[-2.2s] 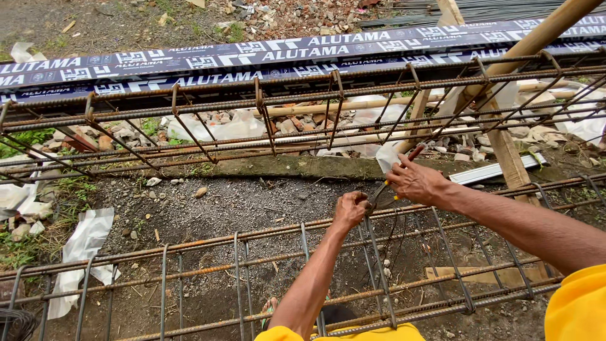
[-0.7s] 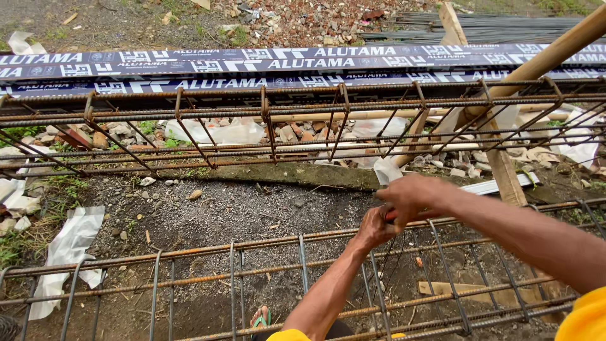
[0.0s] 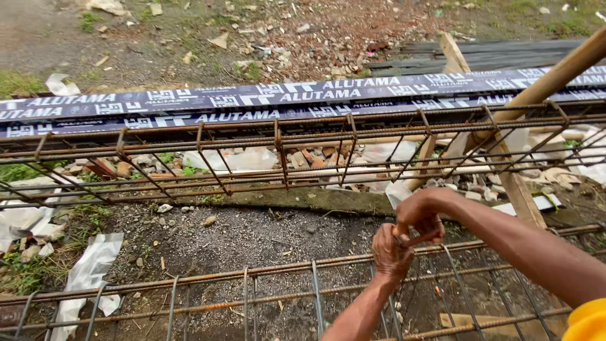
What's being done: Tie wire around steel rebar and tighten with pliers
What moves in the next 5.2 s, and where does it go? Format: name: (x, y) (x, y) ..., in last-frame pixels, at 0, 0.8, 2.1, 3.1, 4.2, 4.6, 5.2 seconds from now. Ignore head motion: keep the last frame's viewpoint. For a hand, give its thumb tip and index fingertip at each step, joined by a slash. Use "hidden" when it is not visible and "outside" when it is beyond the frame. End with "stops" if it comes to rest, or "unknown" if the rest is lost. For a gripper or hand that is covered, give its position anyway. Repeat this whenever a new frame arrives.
red-handled pliers: (417, 239) (420, 231) (412, 228) (424, 244) outside outside outside
thin piece of tie wire: hidden hidden (405, 266) (415, 281) (406, 282) stops
left hand: (404, 239)/(397, 233) (409, 236)/(405, 219) (417, 246)/(407, 225) (428, 249)/(421, 243) outside outside outside
right hand: (401, 243)/(420, 239) (394, 221)/(428, 229) (429, 228)/(425, 222) (441, 243)/(431, 231) (377, 251)/(376, 249) (365, 253)/(369, 255) (377, 240)/(368, 232)

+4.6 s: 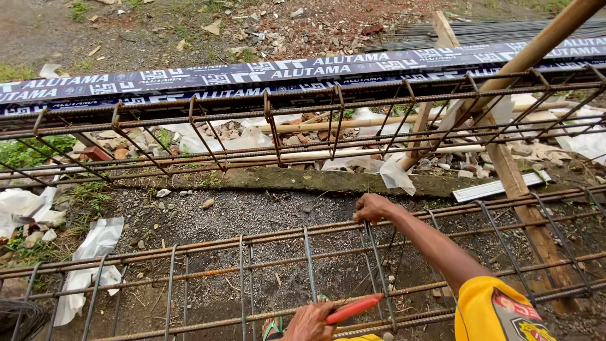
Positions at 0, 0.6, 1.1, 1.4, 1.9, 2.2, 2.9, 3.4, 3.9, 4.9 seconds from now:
red-handled pliers: (337, 314) (330, 324) (336, 322) (337, 318) (300, 339) outside outside outside outside outside
thin piece of tie wire: (393, 239) (397, 240) (430, 272) (431, 266) (393, 308) (359, 328) outside hidden hidden outside
left hand: (330, 323)/(349, 299) (332, 326)/(328, 326) (337, 325)/(331, 327) (337, 321)/(336, 323) (289, 327)/outside outside outside outside outside outside
right hand: (355, 218)/(359, 220) (367, 206)/(359, 200) (382, 222)/(366, 211) (378, 217)/(366, 220) (363, 268)/(349, 262) outside outside outside outside outside

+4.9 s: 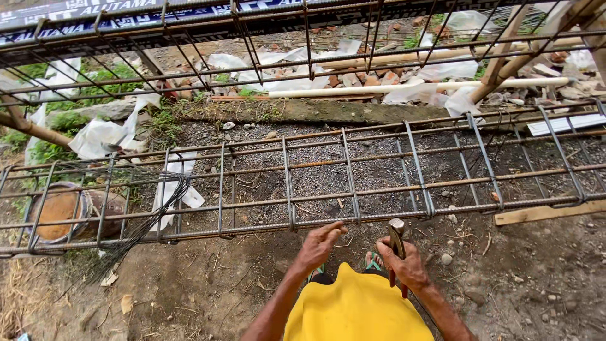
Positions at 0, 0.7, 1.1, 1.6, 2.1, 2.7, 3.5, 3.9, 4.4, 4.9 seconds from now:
red-handled pliers: (399, 254) (379, 272) (392, 251) (377, 233) (380, 236) (375, 231) (372, 231) (374, 234) stops
thin piece of tie wire: (343, 242) (353, 226) (353, 231) (359, 225) (357, 222) (357, 232) (357, 231) (360, 230) (367, 222) (362, 228)
left hand: (337, 233)/(344, 224) (342, 215)/(351, 220) (348, 214)/(347, 223) (355, 212)/(358, 214) (351, 210)/(352, 216) (346, 203)/(351, 208) (349, 208)/(354, 214) (353, 217)/(355, 220) (364, 220)/(363, 220) (362, 215)/(356, 215)
right hand: (380, 247)/(377, 247) (370, 267)/(366, 263) (389, 255)/(384, 255) (366, 230)/(366, 231) (370, 234)/(369, 235) (364, 227)/(363, 225) (365, 226)/(364, 224) (363, 227)/(361, 226) (367, 227)/(364, 232) (366, 229)/(365, 233)

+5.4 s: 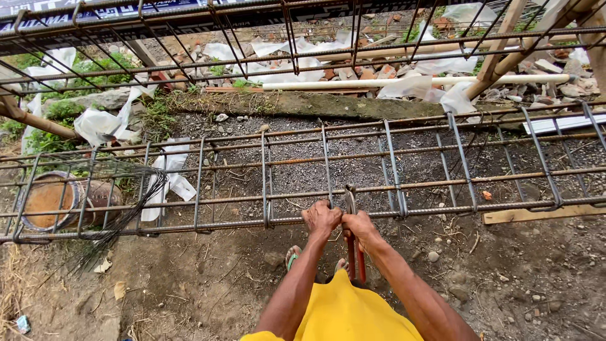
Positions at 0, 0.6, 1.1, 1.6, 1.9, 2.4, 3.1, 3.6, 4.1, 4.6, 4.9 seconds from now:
red-handled pliers: (353, 227) (353, 227) (332, 225) (338, 225) (349, 239) (339, 248) (333, 237) (370, 255) (387, 256) (342, 267) (340, 269)
thin piece of tie wire: (340, 227) (331, 224) (325, 227) (323, 222) (331, 221) (327, 220) (321, 224) (327, 223) (327, 229) stops
left hand: (332, 212)/(332, 210) (335, 212)/(330, 221) (332, 215)/(330, 218) (338, 210)/(334, 214) (337, 216)/(333, 214) (337, 212)/(332, 214) (337, 213)/(332, 216) (336, 228)/(324, 223) (323, 230)/(326, 227) (324, 228)/(331, 229) (325, 228)/(328, 224)
right hand: (339, 219)/(342, 223) (341, 220)/(342, 221) (320, 222)/(329, 221) (329, 220)/(334, 207) (342, 227)/(339, 229) (329, 232)/(329, 235) (326, 237)/(328, 237) (383, 232)/(374, 238) (409, 245)/(403, 247) (336, 267)/(324, 249) (333, 267)/(328, 246)

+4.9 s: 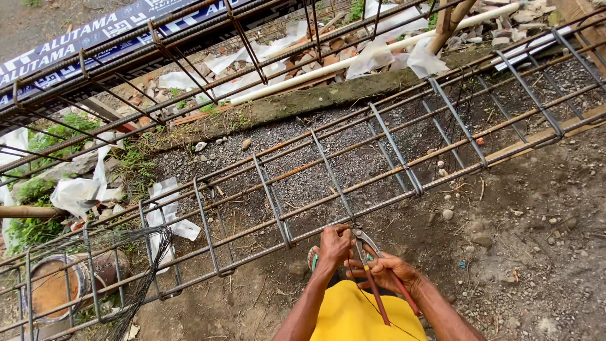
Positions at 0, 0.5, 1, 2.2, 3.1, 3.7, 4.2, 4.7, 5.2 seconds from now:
red-handled pliers: (378, 269) (370, 271) (370, 270) (384, 266) (390, 263) (388, 260) (391, 252) (403, 229) (393, 255)
thin piece of tie wire: (353, 235) (351, 234) (352, 232) (357, 226) stops
left hand: (348, 231)/(349, 226) (347, 234)/(352, 230) (346, 234)/(352, 229) (374, 216)/(375, 228) (382, 222)/(385, 235) (389, 224)/(379, 237) (387, 230)/(383, 238) (377, 206)/(387, 217) (385, 220)/(388, 236)
right hand: (371, 269)/(358, 249) (367, 274)/(356, 248) (367, 273)/(358, 250) (380, 277)/(383, 276) (399, 270)/(392, 277) (397, 281)/(404, 279) (409, 278)/(406, 271) (408, 236)/(427, 245) (400, 282)/(413, 271)

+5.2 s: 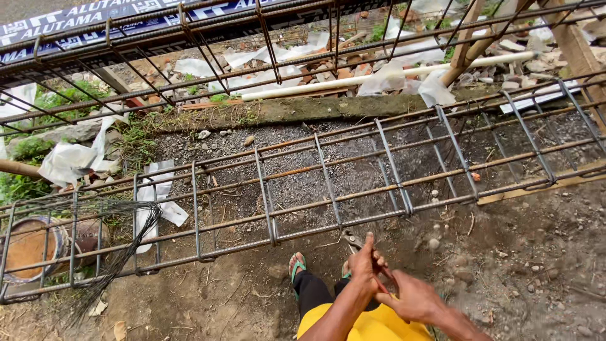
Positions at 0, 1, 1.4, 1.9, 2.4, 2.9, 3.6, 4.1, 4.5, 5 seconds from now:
red-handled pliers: (373, 268) (370, 267) (373, 271) (370, 269) (385, 271) (400, 254) (444, 222) (374, 246) (391, 246) (403, 244)
thin piece of tie wire: (343, 233) (343, 234) (343, 234) (344, 234) (358, 234) (375, 223) (354, 240) (344, 224) (320, 191) (321, 188)
left hand: (371, 233)/(371, 249) (372, 251)/(367, 250) (375, 243)/(372, 246) (374, 244)/(376, 251) (364, 239)/(370, 237) (379, 226)/(386, 231) (350, 233)/(353, 229) (338, 210)/(340, 208) (319, 189)/(323, 195) (343, 183)/(335, 210)
right hand: (375, 295)/(390, 287) (379, 292)/(376, 294) (375, 303)/(379, 290) (364, 291)/(371, 302) (378, 281)/(389, 302) (398, 269)/(392, 273) (433, 216)/(424, 230) (357, 247)/(364, 257) (390, 251)/(380, 240) (391, 243)/(391, 236)

